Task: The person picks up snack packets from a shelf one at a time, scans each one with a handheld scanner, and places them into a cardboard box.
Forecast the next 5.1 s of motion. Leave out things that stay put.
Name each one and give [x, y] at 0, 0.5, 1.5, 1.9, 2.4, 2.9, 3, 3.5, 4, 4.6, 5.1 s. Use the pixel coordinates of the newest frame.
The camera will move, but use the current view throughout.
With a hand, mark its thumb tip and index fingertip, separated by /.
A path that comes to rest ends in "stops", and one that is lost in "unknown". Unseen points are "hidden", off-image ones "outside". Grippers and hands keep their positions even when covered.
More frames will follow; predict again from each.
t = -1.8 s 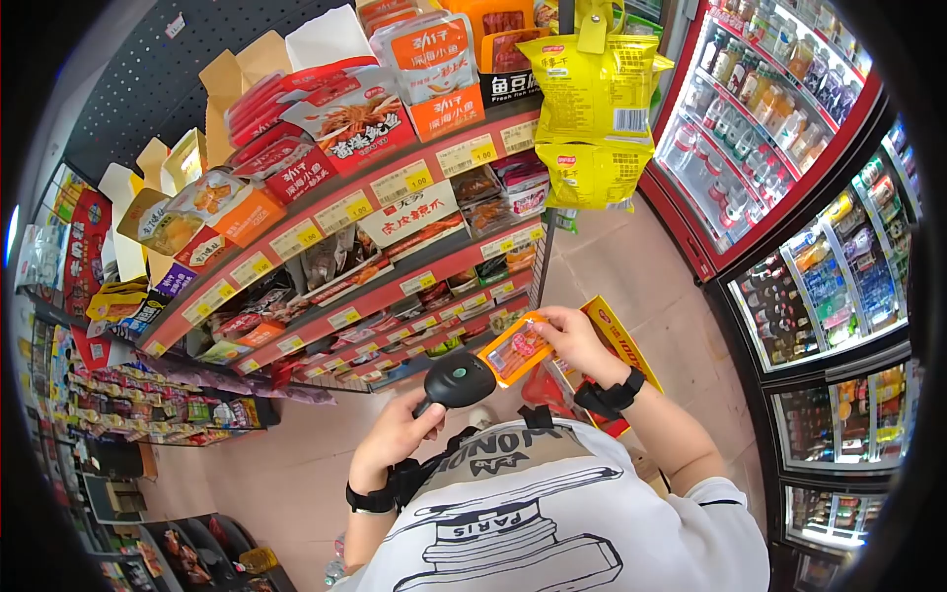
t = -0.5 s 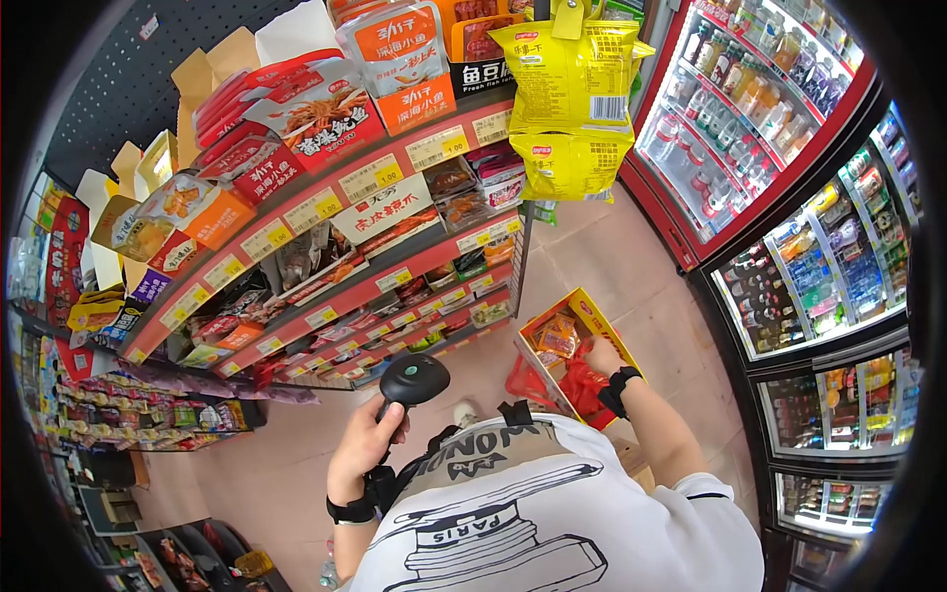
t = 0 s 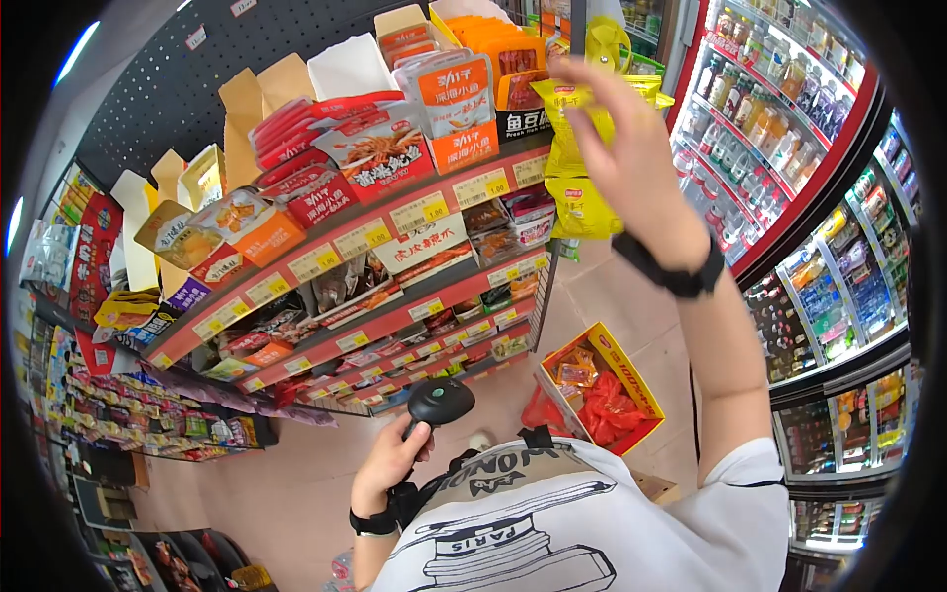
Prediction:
black handheld barcode scanner: [440, 401] [425, 406] [459, 406] [463, 409] [452, 405] [449, 405] [449, 405] [440, 407] [433, 409] [442, 402] [456, 404]
orange snack packet: [524, 92] [514, 40] [515, 379] [513, 382] [577, 370] hidden hidden hidden hidden hidden hidden
orange snack packet: hidden hidden [515, 75] [515, 75] [515, 75] [515, 75] [515, 75] [515, 75] [515, 79] [569, 232] [525, 379]
left hand: [427, 424]/[431, 433] [413, 427]/[421, 435] [443, 426]/[447, 434] [448, 429]/[450, 437] [439, 426]/[439, 436] [435, 426]/[438, 435] [435, 426]/[439, 434] [427, 430]/[431, 438] [420, 431]/[424, 439] [429, 423]/[431, 434] [443, 425]/[445, 430]
right hand: [570, 123]/[558, 82] [551, 37]/[561, 30] [527, 362]/[523, 366] [524, 367]/[521, 369] [582, 367]/[586, 363] [607, 366]/[614, 359] [597, 358]/[599, 352] [522, 23]/[525, 9] [534, 73]/[526, 56] [601, 214]/[600, 194] [537, 361]/[537, 353]

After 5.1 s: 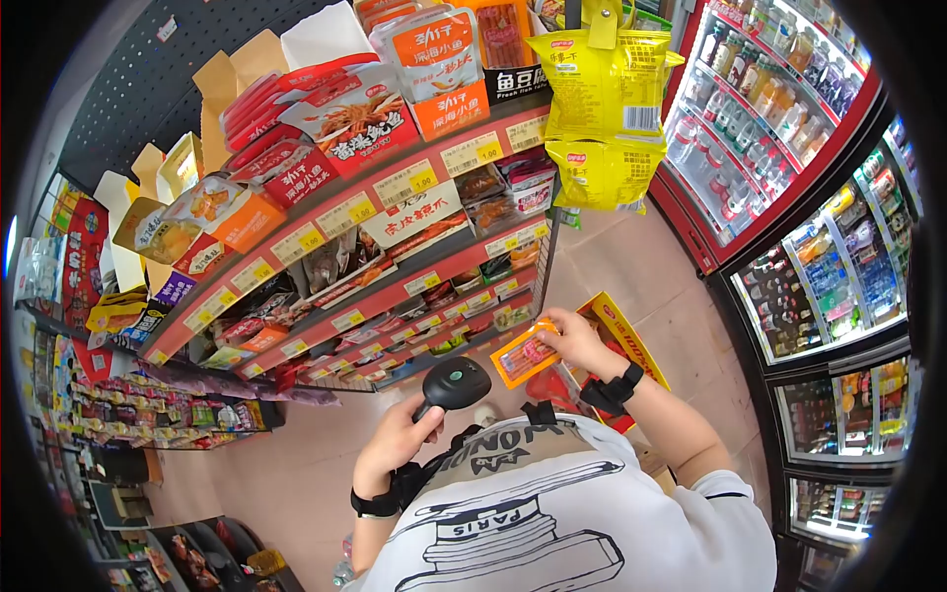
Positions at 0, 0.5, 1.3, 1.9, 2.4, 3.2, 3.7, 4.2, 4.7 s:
black handheld barcode scanner: [454, 385] [459, 389] [443, 383] [433, 390] [425, 396] [438, 390] [448, 388] [454, 393] [448, 386]
orange snack packet: [527, 354] [517, 362] [582, 341] hidden hidden hidden hidden hidden hidden
orange snack packet: [500, 34] [500, 34] [500, 34] [500, 34] [496, 31] outside [533, 346] [508, 365] [526, 354]
right hand: [538, 335]/[539, 327] [527, 344]/[526, 334] [610, 332]/[620, 318] [547, 90]/[526, 36] [522, 32]/[491, 3] outside [547, 328]/[549, 323] [521, 347]/[522, 344] [540, 341]/[540, 337]

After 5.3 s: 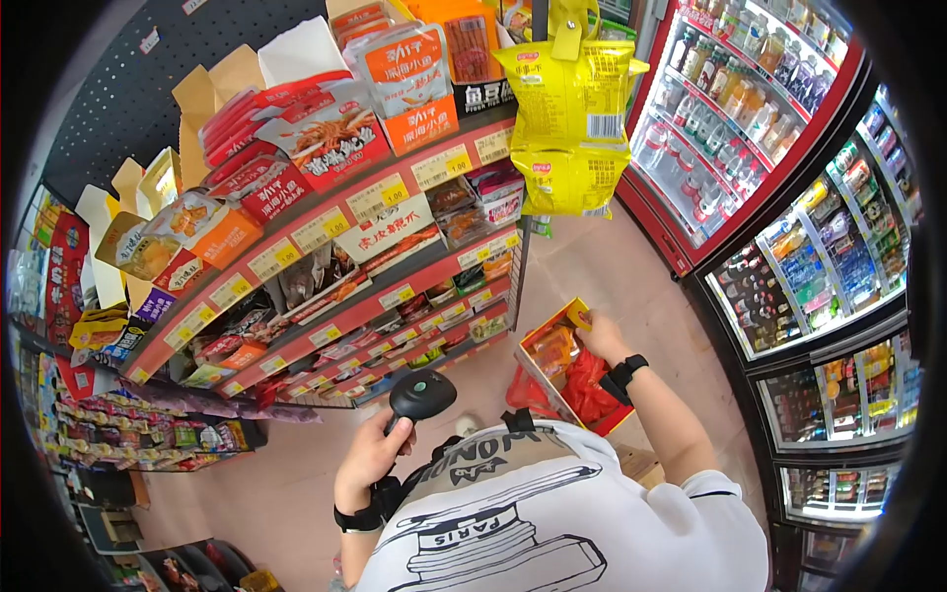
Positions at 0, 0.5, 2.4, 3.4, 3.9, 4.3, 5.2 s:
orange snack packet: [469, 47] [469, 47] [482, 364] [512, 335] [490, 346] [481, 348] [516, 335]
right hand: [577, 329]/[585, 319] [507, 64]/[487, 38] [485, 343]/[487, 339] [508, 347]/[497, 335] [500, 340]/[494, 339] [492, 338]/[484, 337] [525, 326]/[517, 325]

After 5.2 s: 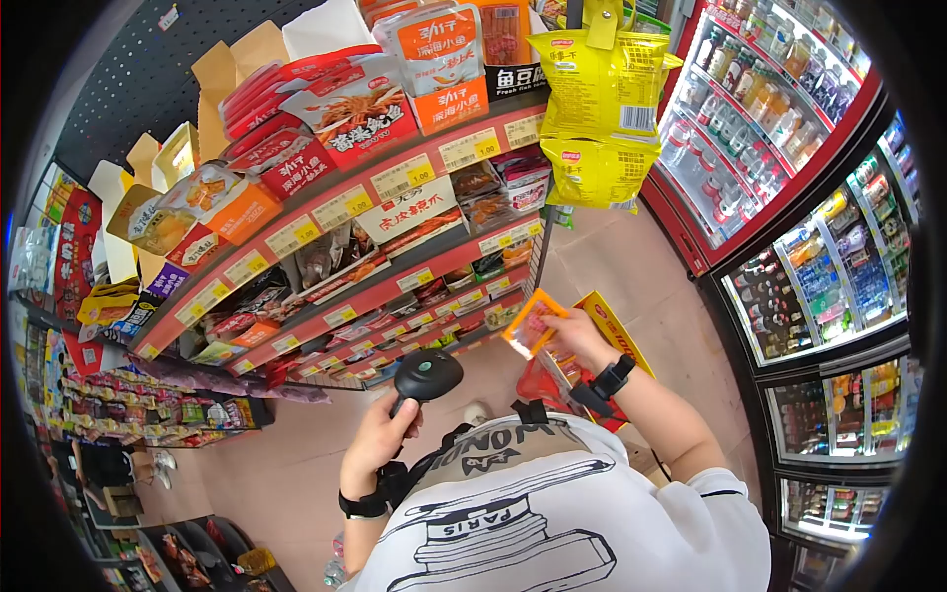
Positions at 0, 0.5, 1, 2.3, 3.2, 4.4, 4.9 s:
black handheld barcode scanner: [426, 376] [423, 374] hidden [414, 382] [417, 376] [428, 368] [447, 357]
orange snack packet: [534, 324] [569, 342] hidden hidden hidden hidden hidden
orange snack packet: [503, 34] [503, 34] [503, 34] [506, 37] [581, 140] [526, 314] [500, 336]
right hand: [544, 316]/[536, 314] [602, 331]/[599, 329] [520, 1]/outside [507, 12]/outside [638, 125]/[633, 115] [542, 307]/[538, 298] [507, 341]/[503, 330]

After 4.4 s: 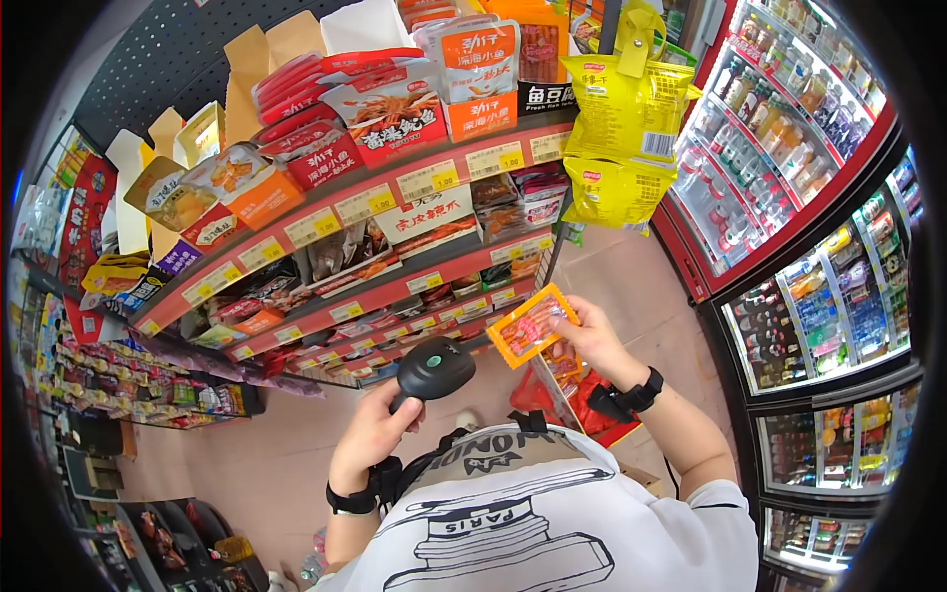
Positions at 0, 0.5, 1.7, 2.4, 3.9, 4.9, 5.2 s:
black handheld barcode scanner: [435, 370] [455, 361] [461, 364] [428, 365] [410, 371] [451, 363] [450, 363]
orange snack packet: [533, 326] [505, 345] [495, 352] [579, 345] hidden hidden hidden
orange snack packet: [540, 50] [540, 50] [540, 50] [540, 50] [538, 38] [516, 324] [510, 329]
left hand: [419, 398]/[423, 398] [441, 388]/[442, 394] [445, 387]/[445, 399] [414, 389]/[418, 399] [397, 394]/[404, 401] [435, 385]/[437, 393] unknown
right hand: [550, 320]/[546, 310] [512, 350]/[509, 339] [501, 365]/[500, 357] [584, 339]/[586, 333] [550, 20]/[554, 6] [529, 310]/[533, 303] [519, 316]/[525, 308]

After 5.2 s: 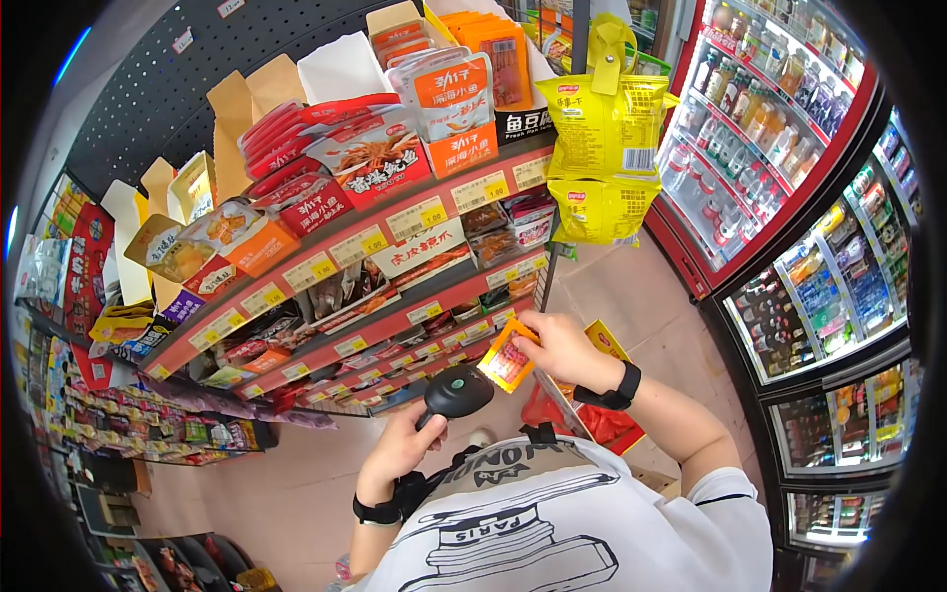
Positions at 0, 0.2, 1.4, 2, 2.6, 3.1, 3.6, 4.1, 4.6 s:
black handheld barcode scanner: [454, 391] [453, 391] [435, 393] [419, 402] [430, 400] [441, 395] [477, 401] stops
orange snack packet: [509, 355] [509, 355] [569, 376] hidden hidden hidden hidden hidden hidden
orange snack packet: [505, 71] [505, 71] [505, 71] [508, 71] [575, 23] [533, 311] [516, 375] stops
right hand: [518, 339]/[523, 331] [518, 339]/[523, 331] [545, 239]/[534, 224] [517, 48]/[502, 39] [612, 19]/[620, 21] [568, 294]/[564, 303] [523, 350]/[523, 353] stops

